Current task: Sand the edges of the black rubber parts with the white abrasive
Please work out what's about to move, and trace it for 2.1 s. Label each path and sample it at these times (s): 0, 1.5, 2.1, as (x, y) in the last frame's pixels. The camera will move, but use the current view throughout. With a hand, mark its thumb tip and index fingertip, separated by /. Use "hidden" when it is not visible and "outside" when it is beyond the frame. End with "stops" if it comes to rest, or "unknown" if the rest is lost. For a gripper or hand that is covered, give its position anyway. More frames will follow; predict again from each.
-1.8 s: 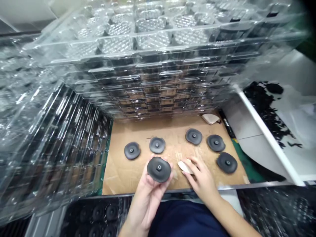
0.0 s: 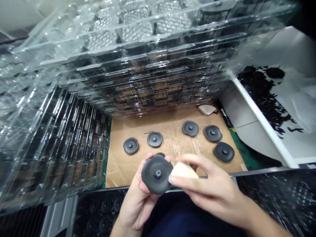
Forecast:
black rubber disc: (157, 174) (160, 174) (162, 183)
white triangular abrasive pad: (184, 172) (182, 158) (175, 167)
left hand: (144, 176)/(152, 155) (158, 195)/(145, 161) (161, 198)/(151, 162)
right hand: (187, 174)/(169, 172) (184, 185)/(169, 178) (178, 190)/(161, 180)

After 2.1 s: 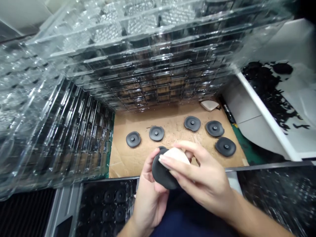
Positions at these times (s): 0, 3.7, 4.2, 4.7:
white triangular abrasive pad: (175, 157) (170, 205) (161, 178) hidden
right hand: (178, 178)/(162, 168) (183, 209)/(167, 218) (165, 188)/(155, 190) (174, 150)/(158, 154)

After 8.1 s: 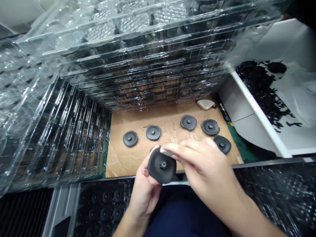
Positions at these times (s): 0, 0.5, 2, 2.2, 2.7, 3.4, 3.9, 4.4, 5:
black rubber disc: (162, 165) hidden hidden (164, 175) (170, 178) (168, 166) (164, 157) (167, 155) (178, 164)
white triangular abrasive pad: (168, 151) (152, 146) hidden (185, 148) (165, 156) (195, 154) (181, 162) (161, 156) (178, 174)
right hand: (173, 153)/(154, 151) (173, 153)/(156, 151) (182, 157)/(163, 163) (187, 147)/(179, 142) (187, 167)/(164, 168) (196, 153)/(186, 145) (186, 157)/(174, 154) (182, 163)/(169, 150) (191, 177)/(176, 169)

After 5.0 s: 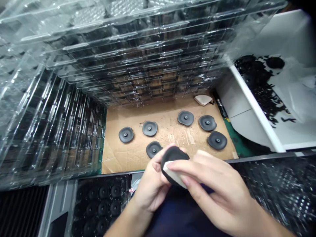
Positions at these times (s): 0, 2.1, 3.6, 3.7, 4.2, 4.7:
black rubber disc: (175, 163) (172, 181) (178, 190) (174, 179) (169, 165) (161, 168)
white triangular abrasive pad: (175, 174) hidden hidden (173, 166) (207, 157) (164, 184)
left hand: (182, 176)/(175, 148) (177, 180)/(175, 160) (179, 178)/(180, 165) (176, 178)/(176, 160) (171, 176)/(166, 146) (167, 173)/(164, 147)
right hand: (188, 176)/(172, 169) (177, 168)/(155, 171) (182, 177)/(163, 181) (185, 167)/(166, 168) (201, 164)/(192, 147) (174, 180)/(156, 177)

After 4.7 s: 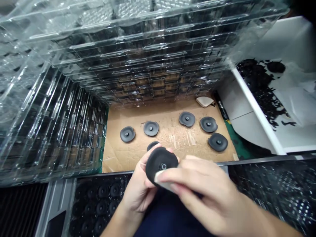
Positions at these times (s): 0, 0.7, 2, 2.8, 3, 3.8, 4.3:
black rubber disc: (162, 167) (159, 168) (161, 170) (142, 168) (157, 167) (174, 233) outside
white triangular abrasive pad: (165, 182) (181, 153) (158, 148) (172, 138) stops
left hand: (169, 171)/(165, 146) (151, 180)/(165, 151) (148, 180)/(163, 148) (138, 175)/(138, 139) (170, 177)/(125, 149) outside/(172, 171) outside/(177, 170)
right hand: (176, 178)/(158, 175) (186, 150)/(179, 148) (177, 151)/(160, 155) (176, 138)/(172, 133) (187, 152)/(181, 147) (186, 234)/(193, 231) outside

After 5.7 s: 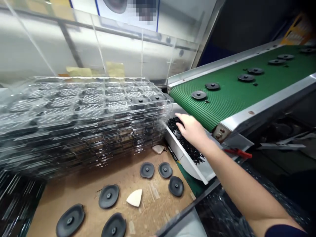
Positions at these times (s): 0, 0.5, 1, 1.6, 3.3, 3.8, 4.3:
white triangular abrasive pad: (135, 198) (135, 198) (135, 198) (135, 217) (139, 212) (128, 213) (109, 215)
black rubber disc: (199, 95) (203, 88) outside (111, 223) outside outside outside
right hand: (176, 121)/(175, 114) (184, 92)/(193, 82) outside/(126, 215) (135, 218)/(128, 215) (145, 204)/(137, 209) (113, 234)/outside (117, 227)/outside

